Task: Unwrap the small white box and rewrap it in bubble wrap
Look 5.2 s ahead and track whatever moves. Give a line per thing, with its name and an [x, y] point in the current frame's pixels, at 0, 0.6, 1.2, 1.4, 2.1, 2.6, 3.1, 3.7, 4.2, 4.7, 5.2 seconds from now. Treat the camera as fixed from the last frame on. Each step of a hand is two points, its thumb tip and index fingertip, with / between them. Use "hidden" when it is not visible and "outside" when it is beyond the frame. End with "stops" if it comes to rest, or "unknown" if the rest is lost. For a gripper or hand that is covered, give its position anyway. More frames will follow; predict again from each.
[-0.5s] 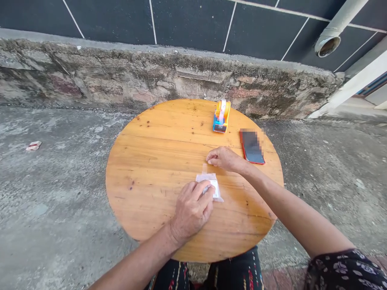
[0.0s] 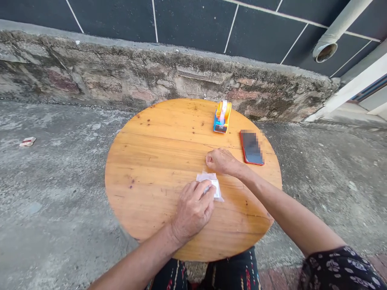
small white box in bubble wrap: [209, 187] [209, 188] [209, 188] [208, 188] [212, 192] [214, 199] [209, 197] [211, 189] [211, 190] [207, 188] [207, 188]
left hand: [209, 196]/[217, 189] [211, 197]/[217, 189] [211, 197]/[217, 191] [211, 197]/[216, 191] [211, 196]/[217, 190] [215, 201]/[214, 192] [214, 197]/[206, 183] [210, 194]/[203, 174] [212, 197]/[205, 174] [208, 196]/[195, 169] [207, 195]/[195, 166]
right hand: [212, 162]/[209, 165] [211, 162]/[209, 165] [214, 165]/[212, 167] [213, 166]/[211, 166] [215, 180]/[208, 173] [222, 197]/[204, 186] [221, 206]/[207, 200] [213, 202]/[210, 169] [215, 196]/[212, 176] [214, 193]/[213, 174] [212, 192]/[213, 173]

